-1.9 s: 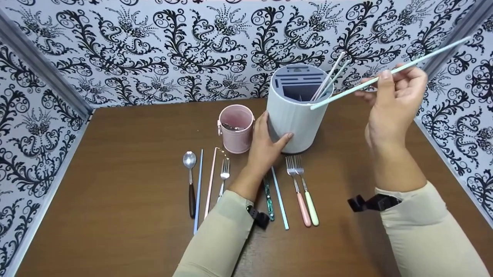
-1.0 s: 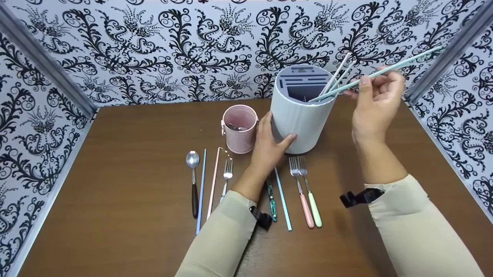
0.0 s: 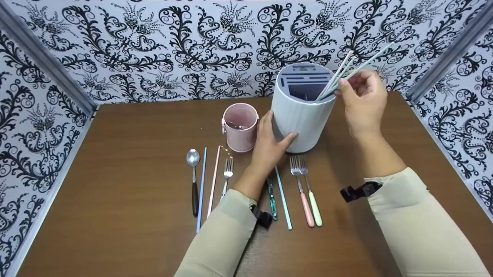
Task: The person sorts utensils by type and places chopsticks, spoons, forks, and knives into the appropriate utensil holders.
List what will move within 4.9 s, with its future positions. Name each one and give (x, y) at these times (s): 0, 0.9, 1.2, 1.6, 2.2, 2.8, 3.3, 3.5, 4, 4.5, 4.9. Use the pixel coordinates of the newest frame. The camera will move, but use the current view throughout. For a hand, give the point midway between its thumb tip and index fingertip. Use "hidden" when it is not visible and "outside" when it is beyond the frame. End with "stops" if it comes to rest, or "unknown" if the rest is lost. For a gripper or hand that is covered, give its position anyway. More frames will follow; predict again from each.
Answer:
right hand: (346, 80) (342, 82) (344, 85) (343, 96) (334, 128) (317, 146) (308, 162) (310, 167) (311, 183) (312, 190) (314, 188)

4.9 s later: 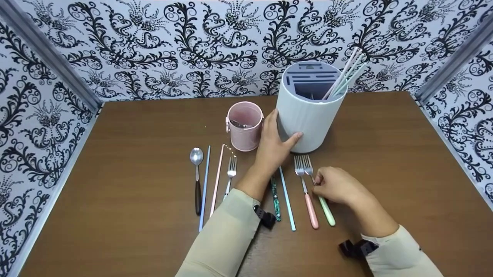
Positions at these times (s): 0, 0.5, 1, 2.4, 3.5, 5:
green-handled fork: (319, 192) (321, 190) (324, 187) (318, 174) (326, 139) (320, 80)
right hand: (319, 189) (321, 189) (323, 186) (318, 173) (332, 135) (322, 81)

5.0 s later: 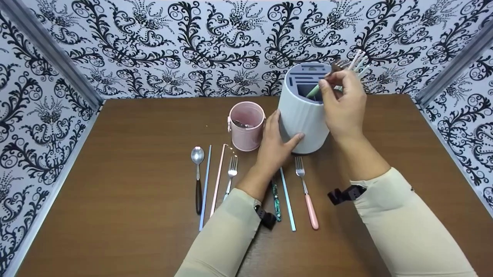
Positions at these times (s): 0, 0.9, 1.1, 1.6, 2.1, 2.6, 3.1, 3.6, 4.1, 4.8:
green-handled fork: (324, 82) (312, 83) (312, 84) hidden hidden hidden hidden hidden hidden hidden
right hand: (325, 82) (313, 89) (311, 90) (311, 89) (312, 90) (316, 94) (319, 105) (320, 129) (314, 149) (307, 163)

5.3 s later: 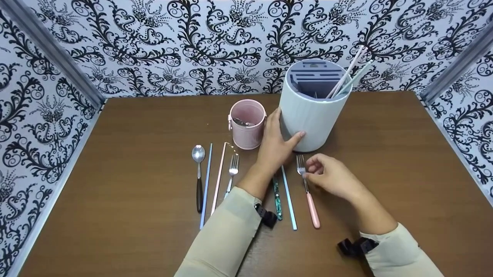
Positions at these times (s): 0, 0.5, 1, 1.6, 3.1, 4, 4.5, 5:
pink-handled fork: (308, 192) (308, 192) (308, 193) (310, 192) (314, 191) (323, 183) (320, 179) (312, 163)
right hand: (308, 172) (308, 182) (308, 188) (309, 189) (311, 186) (321, 179) (318, 175) (312, 161)

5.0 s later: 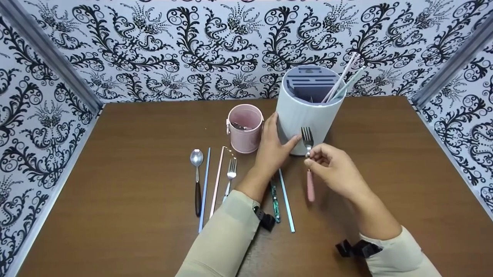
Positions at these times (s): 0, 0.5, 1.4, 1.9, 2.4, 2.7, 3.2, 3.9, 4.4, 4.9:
pink-handled fork: (309, 165) (317, 129) (342, 69) (319, 81) (313, 81) (310, 82) (307, 86) hidden hidden hidden
right hand: (309, 163) (317, 128) (344, 67) (320, 80) (311, 90) (310, 91) (307, 92) (306, 93) (309, 95) (316, 113)

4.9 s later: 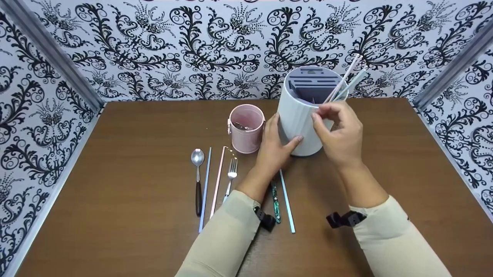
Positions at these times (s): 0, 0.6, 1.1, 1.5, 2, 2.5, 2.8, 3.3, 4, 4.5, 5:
light blue chopstick: (286, 194) (286, 194) (286, 194) (286, 194) (286, 194) (287, 194) (292, 194) (296, 194) (309, 196) (316, 191) (322, 191)
right hand: (318, 114) (315, 144) (302, 159) (289, 171) (283, 179) (284, 180) (290, 184) (293, 186) (303, 188) (311, 185) (318, 184)

